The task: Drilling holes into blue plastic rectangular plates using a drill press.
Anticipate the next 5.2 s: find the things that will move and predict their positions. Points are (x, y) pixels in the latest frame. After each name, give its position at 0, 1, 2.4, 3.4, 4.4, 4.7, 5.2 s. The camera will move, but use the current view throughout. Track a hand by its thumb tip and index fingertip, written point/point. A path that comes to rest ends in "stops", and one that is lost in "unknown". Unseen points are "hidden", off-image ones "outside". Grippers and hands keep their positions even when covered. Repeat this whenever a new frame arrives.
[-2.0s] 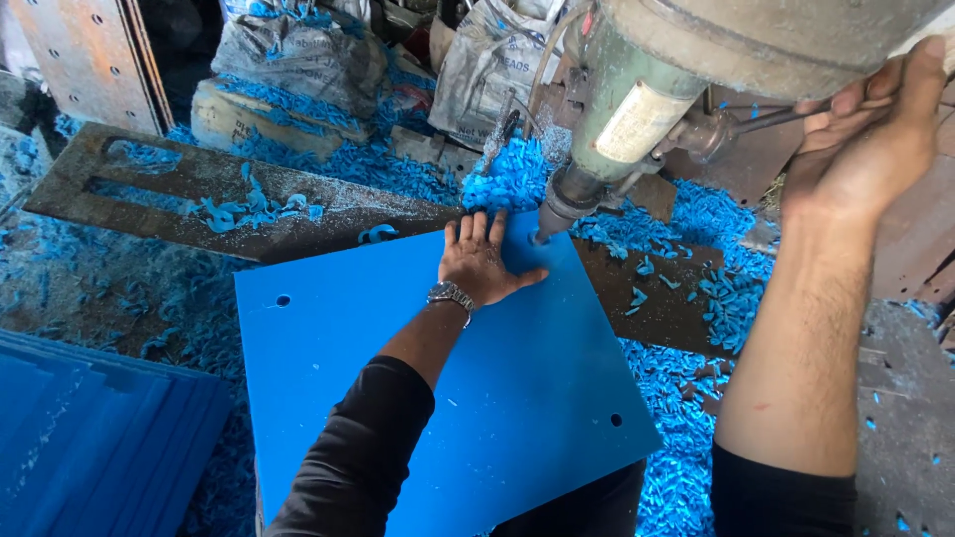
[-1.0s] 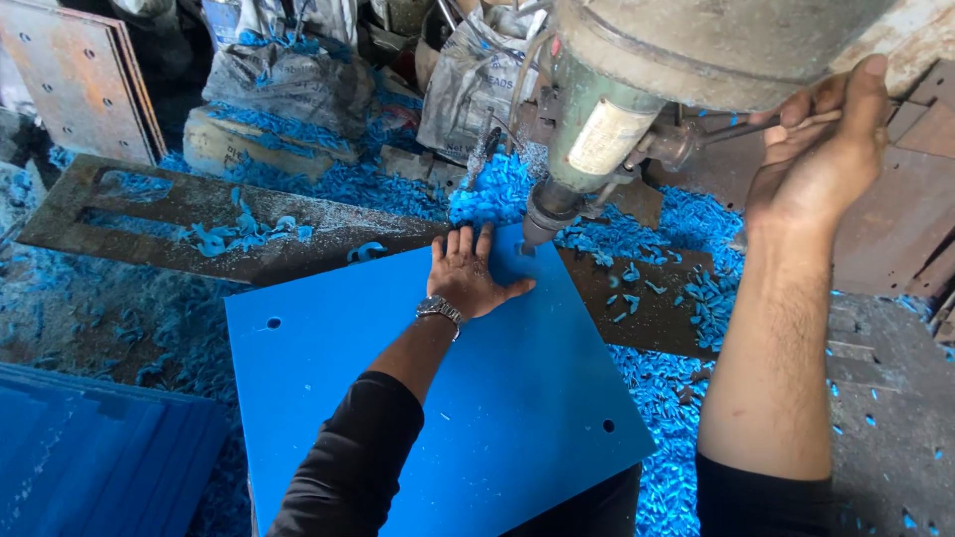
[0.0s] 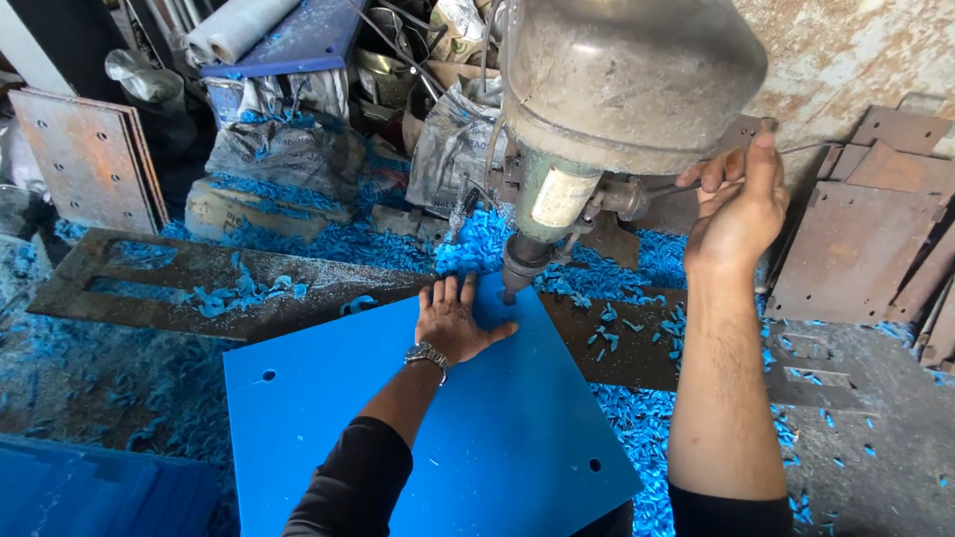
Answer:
right hand: (773, 138)/(743, 170) (787, 154)/(751, 189) (771, 177)/(735, 215) (769, 195)/(736, 228) (772, 206)/(732, 234) (771, 217)/(730, 247) (766, 219)/(731, 250)

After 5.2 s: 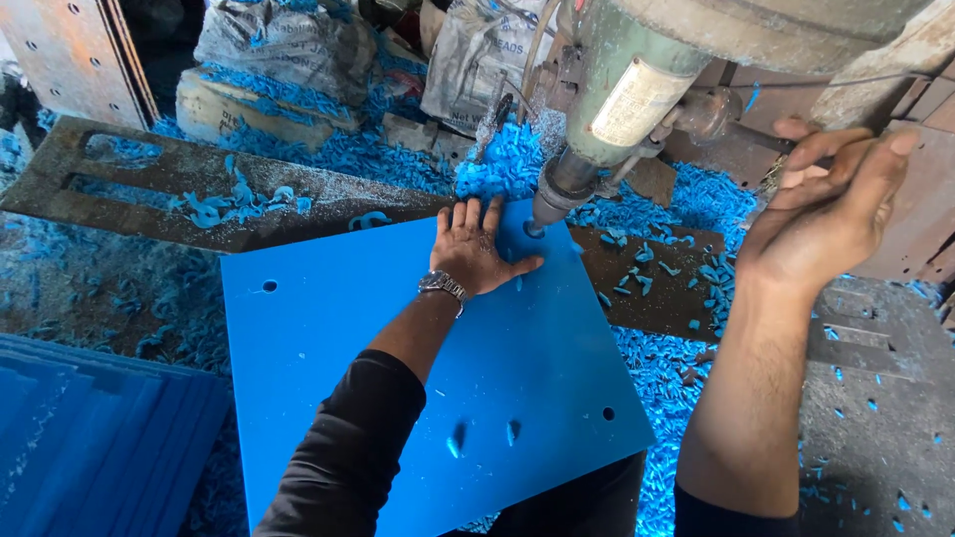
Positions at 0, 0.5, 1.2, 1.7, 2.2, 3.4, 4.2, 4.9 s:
drill press feed handle: (718, 113) (714, 115) (717, 112) (718, 111) (716, 118) (714, 110) (721, 114) (737, 122)
left hand: (539, 265)/(494, 192) (539, 264)/(493, 192) (538, 264)/(494, 191) (537, 264)/(492, 192) (536, 264)/(492, 192) (536, 262)/(491, 191) (539, 264)/(493, 193) (599, 297)/(548, 242)
right hand: (904, 160)/(838, 197) (908, 162)/(833, 199) (890, 182)/(822, 215) (876, 194)/(810, 227) (881, 183)/(804, 222) (863, 201)/(797, 225) (776, 58)/(708, 69) (744, 438)/(715, 433)

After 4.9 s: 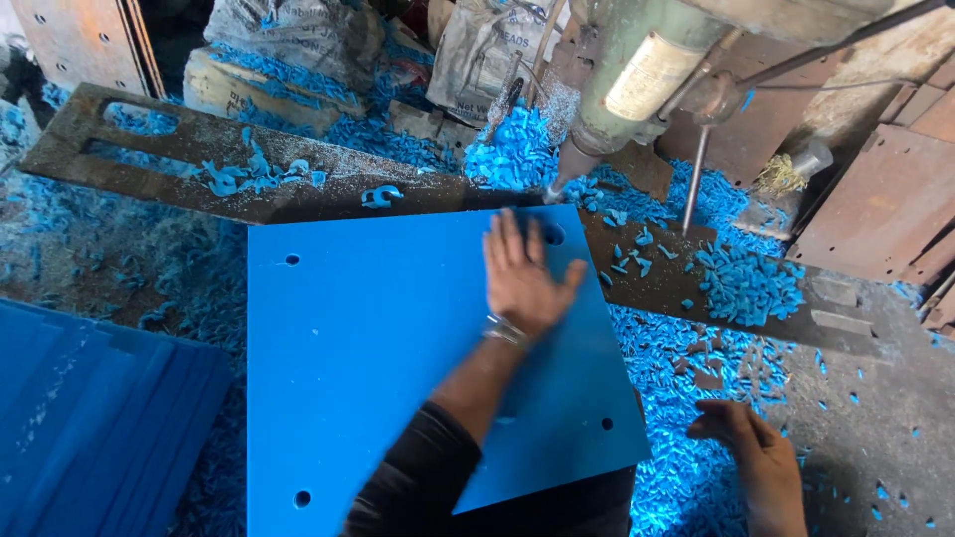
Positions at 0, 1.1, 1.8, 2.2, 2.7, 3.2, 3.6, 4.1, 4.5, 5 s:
blue plastic plate: (433, 362) (375, 370) (402, 427) (454, 405) (479, 376) (474, 372) (474, 371) (477, 363) (468, 364) (466, 365)
drill press feed handle: (719, 98) (719, 98) (719, 98) (719, 98) (719, 98) (719, 98) (719, 98) (719, 98) (719, 98) (708, 115)
left hand: (594, 276)/(547, 224) outside (280, 452)/(236, 416) (329, 393)/(303, 354) (369, 350)/(342, 317) (365, 348)/(333, 316) (384, 336)/(350, 297) (518, 232)/(479, 183) (515, 229)/(478, 179) (521, 245)/(481, 180)
right hand: (727, 409)/(700, 407) (547, 452)/(547, 379) outside outside/(575, 534) (590, 531)/(601, 499) (594, 524)/(600, 498) (597, 522)/(601, 502) (595, 517)/(597, 499) (643, 461)/(651, 420) (894, 181)/(871, 189)

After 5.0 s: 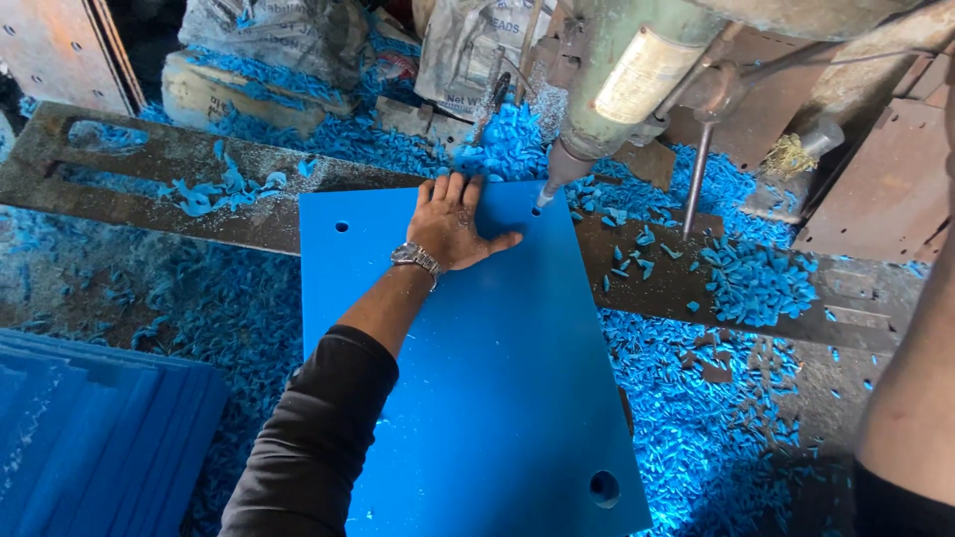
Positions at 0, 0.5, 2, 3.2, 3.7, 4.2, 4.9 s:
right hand: (934, 161)/(905, 169) (710, 260)/(710, 232) (870, 5)/outside unknown

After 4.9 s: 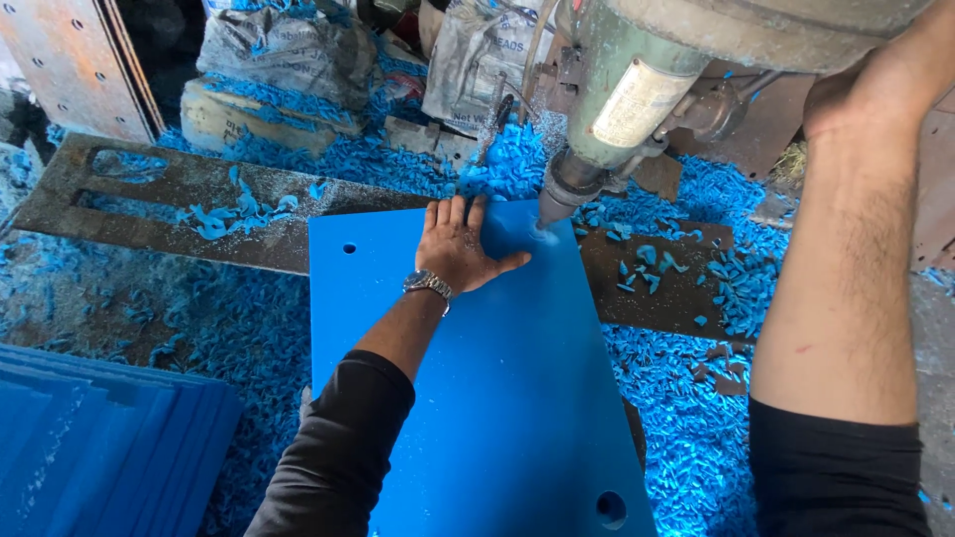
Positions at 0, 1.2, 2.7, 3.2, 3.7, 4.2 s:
right hand: outside outside (949, 3)/(912, 42) (947, 8)/(909, 64) (951, 14)/(903, 44) (939, 25)/(897, 70)

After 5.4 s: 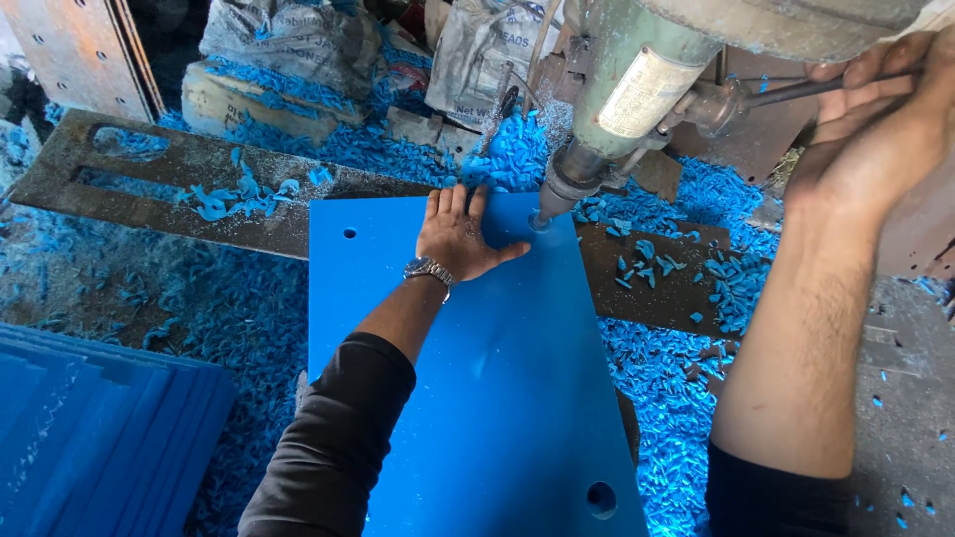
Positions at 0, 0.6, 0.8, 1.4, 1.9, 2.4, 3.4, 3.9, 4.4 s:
right hand: (947, 55)/(892, 90) (946, 60)/(884, 101) (946, 73)/(879, 104) (939, 79)/(877, 120) (933, 86)/(875, 114) (951, 95)/(887, 127) (936, 115)/(873, 140) (938, 129)/(874, 135) (935, 130)/(865, 155)

